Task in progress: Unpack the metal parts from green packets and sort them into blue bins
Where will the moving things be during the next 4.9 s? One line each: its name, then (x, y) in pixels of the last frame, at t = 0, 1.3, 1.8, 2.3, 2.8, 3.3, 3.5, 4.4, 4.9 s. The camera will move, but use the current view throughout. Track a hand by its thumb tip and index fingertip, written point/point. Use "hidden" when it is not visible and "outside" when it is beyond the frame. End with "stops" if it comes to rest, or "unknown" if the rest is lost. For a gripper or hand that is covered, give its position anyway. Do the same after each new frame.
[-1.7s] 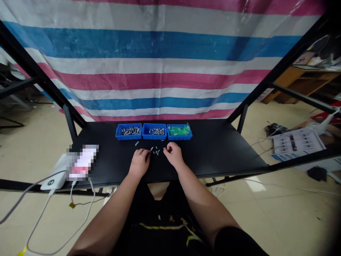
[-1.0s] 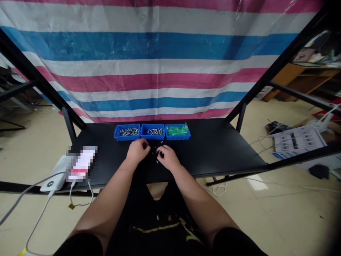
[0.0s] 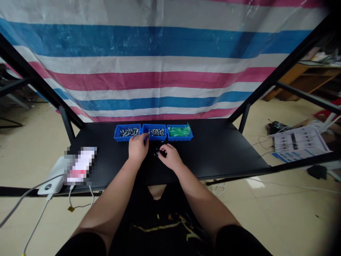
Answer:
left hand: (147, 140)/(149, 136) (150, 148)/(152, 147) (145, 152)/(148, 149) (156, 157)/(156, 154) (152, 158)/(154, 158) (149, 145)/(150, 145) (146, 134)/(149, 126) (151, 144)/(152, 142) (140, 148)/(138, 140)
right hand: (160, 154)/(160, 151) (167, 150)/(163, 151) (163, 144)/(160, 142) (162, 151)/(158, 147) (159, 150)/(158, 149) (157, 154)/(154, 153) (159, 154)/(155, 154) (163, 152)/(163, 153) (162, 157)/(162, 158)

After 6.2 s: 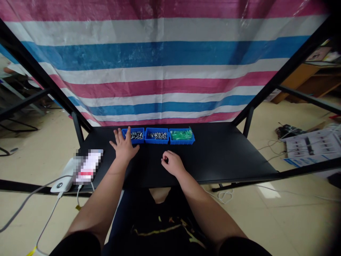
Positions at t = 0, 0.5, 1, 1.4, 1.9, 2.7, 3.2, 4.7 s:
blue plastic bin: (134, 135) (134, 135) (134, 135) (132, 137) (136, 162) (145, 159) (148, 161) (148, 161)
blue plastic bin: (157, 135) (157, 135) (157, 135) (157, 135) (156, 136) (153, 140) (149, 145) (146, 149)
left hand: (138, 144)/(129, 129) (133, 152)/(133, 148) (139, 137)/(132, 127) (126, 139)/(122, 133) (131, 166)/(124, 155) (145, 166)/(131, 150) (140, 151)/(139, 146) (144, 156)/(137, 147)
right hand: (164, 160)/(165, 160) (164, 160)/(165, 160) (164, 160)/(165, 160) (164, 159)/(163, 156) (164, 150)/(164, 138) (162, 150)/(161, 149) (160, 154)/(158, 152) (159, 155)/(161, 144)

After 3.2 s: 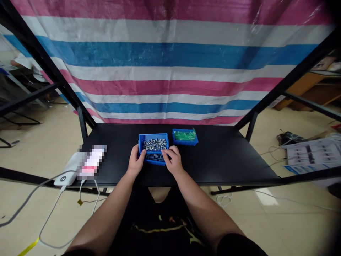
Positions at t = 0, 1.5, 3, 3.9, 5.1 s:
blue plastic bin: (155, 158) (155, 158) (155, 158) (149, 155) (141, 146)
blue plastic bin: (153, 144) (150, 147) (158, 146) (191, 155) (203, 158)
pile of small metal parts: hidden hidden (153, 157) (148, 153) (141, 145)
right hand: (163, 153)/(161, 151) (162, 155)/(165, 144) (169, 150)/(173, 142) (202, 158)/(206, 156) (147, 149)/(155, 140)

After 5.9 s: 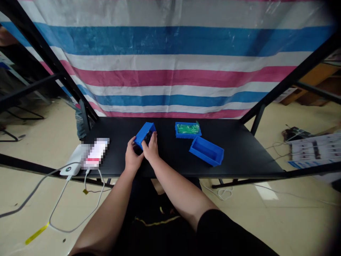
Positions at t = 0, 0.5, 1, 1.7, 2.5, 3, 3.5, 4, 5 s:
blue plastic bin: (144, 135) (146, 135) (147, 136) (150, 135) (151, 135) (149, 134) (149, 133) (148, 133) (141, 126)
pile of small metal parts: (146, 139) (147, 141) (148, 144) (148, 148) (150, 148) (149, 148) (149, 148) (148, 148) (150, 146)
left hand: (146, 151)/(135, 137) (146, 151)/(137, 138) (146, 151)/(138, 137) (146, 149)/(140, 136) (146, 147)/(140, 135) (144, 146)/(138, 134) (144, 145)/(138, 133) (143, 143)/(137, 132) (132, 124)/(131, 124)
right hand: (142, 140)/(153, 131) (146, 142)/(153, 132) (148, 147)/(153, 135) (144, 154)/(150, 136) (144, 154)/(150, 137) (143, 155)/(149, 137) (143, 155)/(148, 138) (143, 155)/(147, 140) (145, 152)/(150, 138)

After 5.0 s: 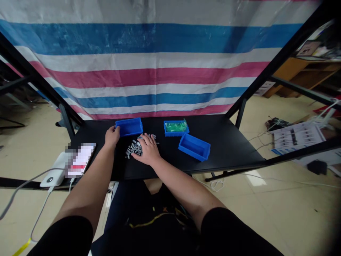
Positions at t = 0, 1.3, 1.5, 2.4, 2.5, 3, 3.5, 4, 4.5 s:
pile of small metal parts: (139, 147) (137, 149) (141, 150) (147, 150) (147, 151) (148, 156) stops
left hand: (119, 127)/(118, 127) (133, 150)/(129, 141) (140, 153)/(138, 139) (150, 162)/(149, 139) (151, 163)/(149, 141) (149, 171)/(144, 143) (149, 168)/(149, 142) stops
right hand: (133, 154)/(137, 139) (137, 151)/(139, 139) (137, 150)/(140, 138) (141, 154)/(146, 140) (143, 153)/(147, 141) (148, 175)/(152, 143) (148, 169)/(147, 144) (147, 167)/(146, 146) (147, 166)/(148, 148)

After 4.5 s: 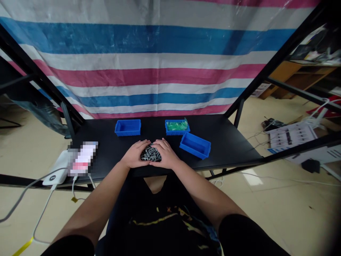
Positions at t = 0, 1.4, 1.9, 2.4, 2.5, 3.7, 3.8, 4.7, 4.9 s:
blue plastic bin: (195, 146) (152, 128) stops
left hand: (151, 163)/(151, 142) (148, 154)/(147, 140) (138, 140)/(139, 133) (144, 133)/(144, 128) (143, 135)/(144, 131) (139, 155)/(139, 150) stops
right hand: (150, 164)/(150, 146) (159, 133)/(157, 132) (184, 131)/(190, 125) (175, 128)/(182, 117) (174, 129)/(178, 118) unknown

